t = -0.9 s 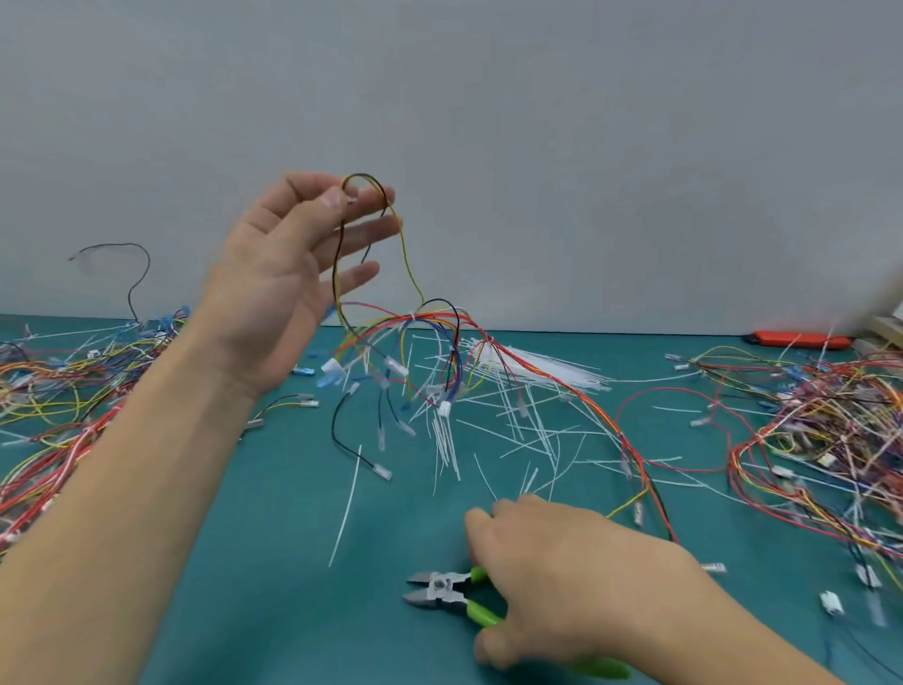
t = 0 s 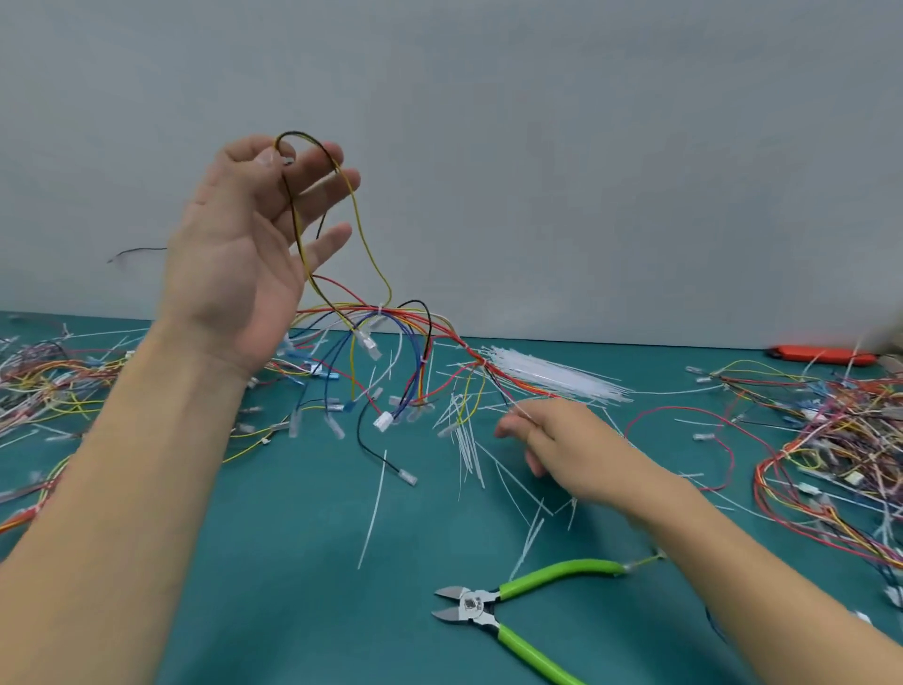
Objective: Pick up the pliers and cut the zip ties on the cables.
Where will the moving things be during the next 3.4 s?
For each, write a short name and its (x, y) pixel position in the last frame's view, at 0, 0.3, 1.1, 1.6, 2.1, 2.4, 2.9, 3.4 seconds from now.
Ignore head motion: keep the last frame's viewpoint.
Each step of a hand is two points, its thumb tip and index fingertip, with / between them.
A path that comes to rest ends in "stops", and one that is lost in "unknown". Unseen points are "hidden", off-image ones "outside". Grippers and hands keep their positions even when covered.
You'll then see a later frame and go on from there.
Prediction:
green-handled cutting pliers: (505, 610) (505, 610) (505, 610) (505, 610) (526, 607) (580, 455) (540, 415) (539, 410)
multicolored wire harness: (420, 322) (447, 369) (475, 369) (495, 356) (474, 339) (485, 325) (506, 314) (517, 322)
left hand: (283, 165)/(284, 165) (332, 238)/(326, 228) (470, 328)/(481, 339) (476, 355)/(475, 373) (459, 348)/(471, 346) (470, 342)/(486, 336) (502, 329)/(509, 320) (511, 343)/(518, 334)
right hand: (502, 421)/(506, 445) (526, 382)/(511, 385) (503, 355)/(550, 384) (551, 399)/(580, 379) (547, 683)/(564, 611) (613, 498)/(571, 469) (535, 408)/(508, 432) (543, 408)/(503, 427)

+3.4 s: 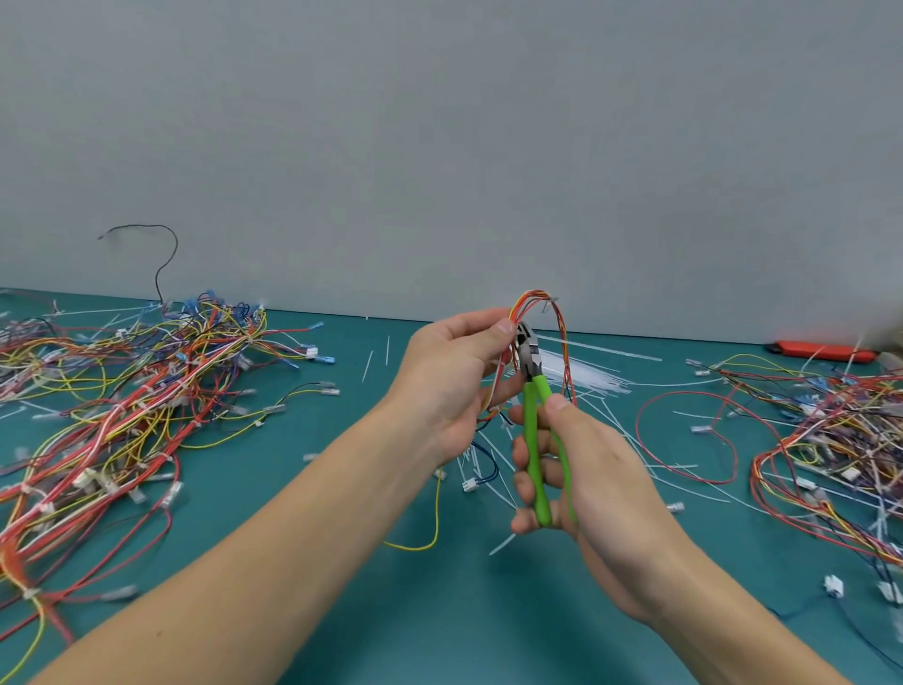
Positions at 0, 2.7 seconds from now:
green-handled cutting pliers: (538, 398) (522, 580)
multicolored wire harness: (518, 308) (67, 328)
left hand: (511, 329)/(518, 320) (44, 372)/(100, 344)
right hand: (542, 395)/(501, 414) (198, 279)/(207, 220)

